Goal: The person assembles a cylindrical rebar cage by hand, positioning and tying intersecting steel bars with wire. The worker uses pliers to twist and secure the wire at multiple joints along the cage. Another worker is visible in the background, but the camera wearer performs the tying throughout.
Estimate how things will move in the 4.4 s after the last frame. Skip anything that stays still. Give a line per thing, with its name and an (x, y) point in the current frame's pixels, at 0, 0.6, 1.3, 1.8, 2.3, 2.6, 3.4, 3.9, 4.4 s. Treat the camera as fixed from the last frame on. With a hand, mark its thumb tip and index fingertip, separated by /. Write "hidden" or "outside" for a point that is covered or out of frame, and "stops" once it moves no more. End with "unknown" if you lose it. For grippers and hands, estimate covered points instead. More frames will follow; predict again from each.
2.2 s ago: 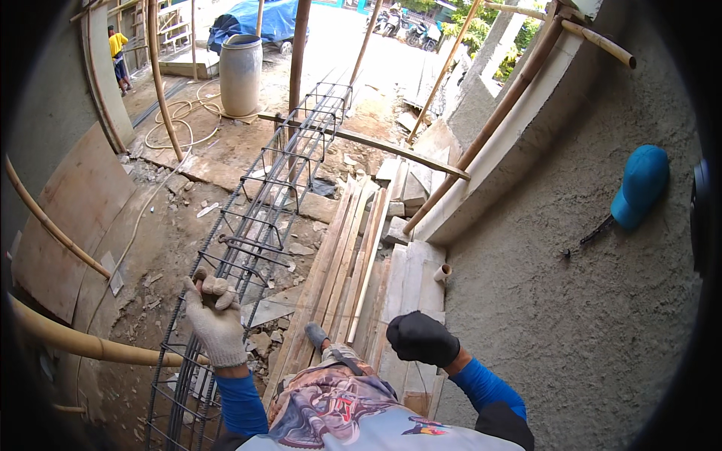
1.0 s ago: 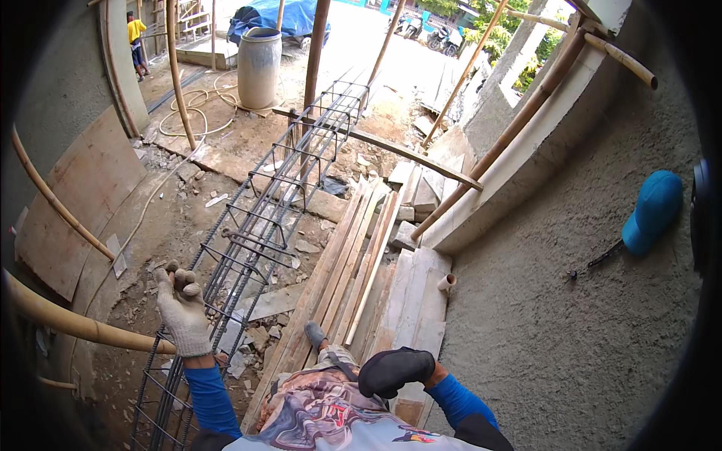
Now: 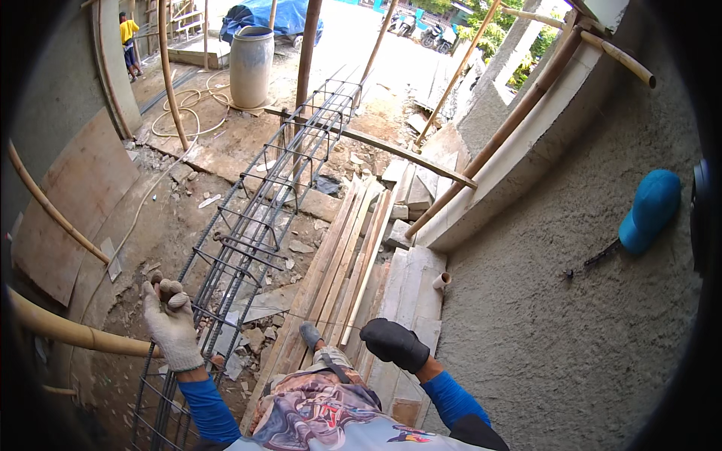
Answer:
left hand: (143, 283)/(154, 275) (139, 283)/(148, 274) (148, 285)/(162, 269) (167, 259)/(188, 249) (169, 259)/(191, 248) (160, 261)/(178, 253) (166, 257)/(184, 248) (164, 253)/(180, 250) (156, 259)/(173, 250)
right hand: (368, 347)/(360, 338) (373, 359)/(366, 354) (353, 364)/(346, 361) (347, 359)/(329, 360) (363, 332)/(348, 324) (354, 367)/(345, 358) (360, 341)/(339, 331) (346, 334)/(335, 331) (342, 317)/(338, 310)

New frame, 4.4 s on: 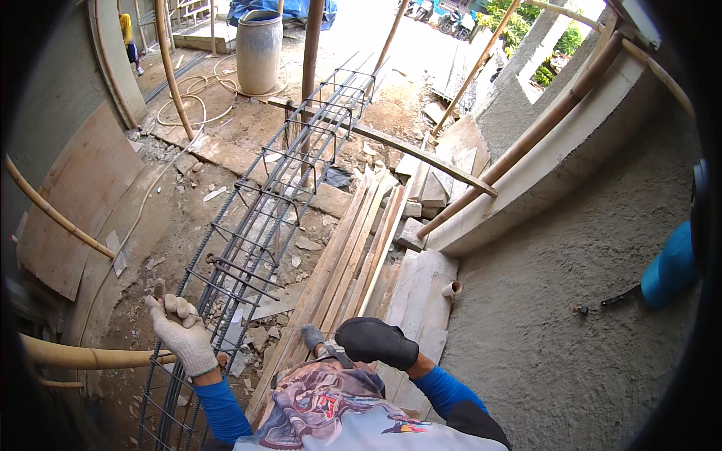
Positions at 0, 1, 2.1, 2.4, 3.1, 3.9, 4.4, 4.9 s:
left hand: (144, 299)/(160, 288) (106, 324)/(114, 316) (111, 330)/(113, 316) (136, 288)/(145, 285) (144, 232)/(157, 226) (122, 274)/(134, 261) (118, 280)/(131, 266) (120, 301)/(123, 285)
right hand: (341, 353)/(338, 342) (329, 332)/(318, 321) (343, 345)/(328, 337) (350, 263)/(339, 256) (381, 241)/(366, 232) (368, 247)/(350, 242) (394, 267)/(378, 268) (383, 239)/(367, 238)

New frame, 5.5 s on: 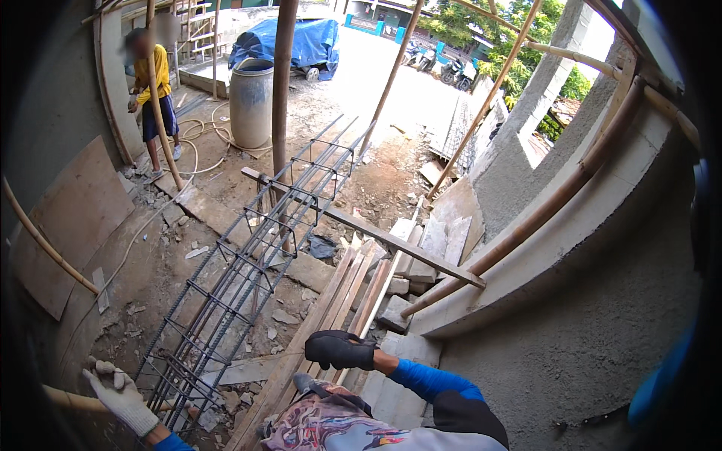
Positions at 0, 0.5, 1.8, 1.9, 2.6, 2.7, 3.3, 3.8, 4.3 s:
left hand: (86, 369)/(90, 355) (84, 374)/(90, 361) (117, 421)/(115, 403) (118, 421)/(116, 401) (121, 407)/(119, 386) (119, 402)/(118, 385) (100, 390)/(106, 379) (104, 433)/(105, 421) unknown
right hand: (324, 351)/(314, 353) (339, 385)/(332, 383) (350, 383)/(341, 381) (349, 382)/(340, 378) (333, 378)/(324, 374) (331, 375)/(323, 374) (333, 385)/(318, 385) (319, 382)/(311, 383) (304, 393)/(306, 394)

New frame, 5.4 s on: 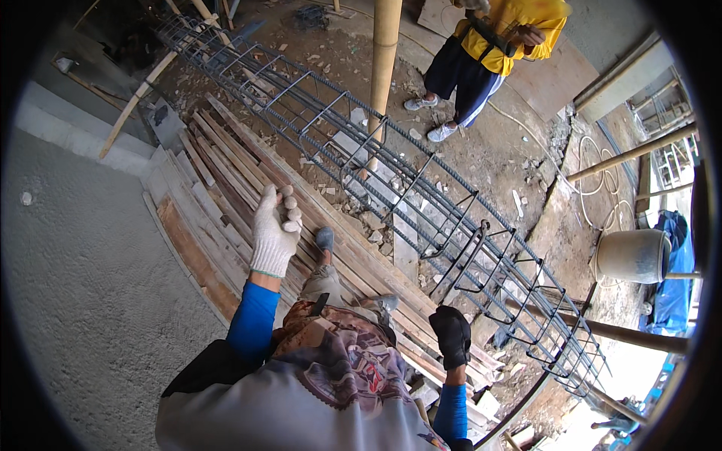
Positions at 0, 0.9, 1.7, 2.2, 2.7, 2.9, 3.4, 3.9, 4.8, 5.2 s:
long-handled steel pliers: (466, 254) (475, 270) (461, 333) (506, 405) (471, 435) (481, 445) (533, 434) (540, 415) (526, 405) (531, 396)
left hand: (265, 186)/(286, 189) (289, 137)/(303, 147) (345, 215)/(348, 208) (371, 283)/(360, 272) (384, 279)/(365, 272) (403, 271)/(385, 266) (442, 278)/(424, 268) (462, 266)/(437, 282) (466, 260)/(439, 265) (459, 256)/(436, 262)
right hand: (430, 322)/(440, 312) (441, 285)/(452, 296) (432, 323)/(433, 321) (492, 389)/(490, 384) (476, 424)/(472, 422) (484, 432)/(481, 430) (522, 430)/(518, 429) (529, 418)/(527, 417) (517, 408)/(509, 408) (517, 402)/(509, 403)

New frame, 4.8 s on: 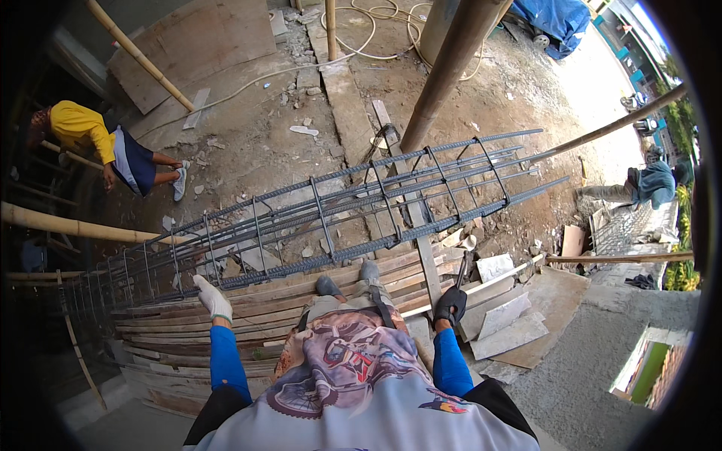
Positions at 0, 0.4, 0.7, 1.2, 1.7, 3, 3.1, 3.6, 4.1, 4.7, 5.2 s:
long-handled steel pliers: (461, 276) (460, 261) (458, 264) (454, 268) (455, 267) hidden hidden (500, 267) (408, 245) (389, 238) (382, 231)
left hand: (193, 274)/(207, 286) (190, 276)/(206, 285) (196, 276)/(212, 288) (202, 273)/(218, 286) (203, 272)/(219, 282) (202, 271)/(217, 281) (201, 270)/(215, 280) (212, 281)/(226, 289) (247, 291)/(242, 292) (256, 279)/(256, 287) (259, 275)/(260, 286)
right hand: (457, 287)/(454, 292) (453, 280)/(452, 286) (444, 273)/(444, 273) (407, 240)/(408, 239) (402, 234)/(403, 232) (408, 235)/(408, 232) (410, 237)/(410, 234) (470, 281)/(472, 273) (382, 260)/(383, 251) (363, 251)/(363, 248) (361, 252)/(361, 244)

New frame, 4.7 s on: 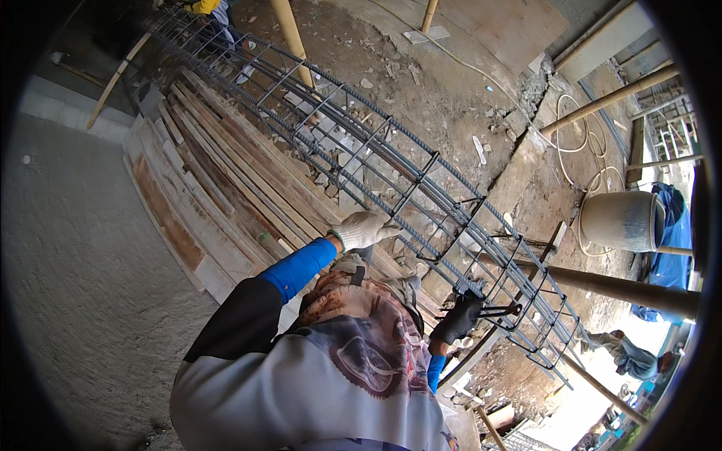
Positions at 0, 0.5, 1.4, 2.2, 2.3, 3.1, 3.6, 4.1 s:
long steel rebar cage: (361, 152) (361, 152) (361, 152) (361, 152) (361, 152) (352, 147) (351, 138) (343, 146)
long-handled steel pliers: (493, 312) (496, 305) (495, 302) (494, 303) (495, 304) (506, 302) (526, 284) (527, 282)
left hand: (399, 233)/(379, 230) (403, 232)/(383, 232) (405, 227)/(389, 230) (403, 227)/(390, 228) (403, 226)/(391, 227) (410, 224)/(383, 230) (421, 214)/(388, 221) (422, 211)/(389, 223)
right hand: (471, 299)/(471, 297) (470, 300)/(472, 293) (471, 289)/(479, 285) (471, 289)/(475, 287) (470, 290)/(476, 288) (479, 292)/(479, 298) (492, 283)/(491, 292) (490, 290)/(494, 300)

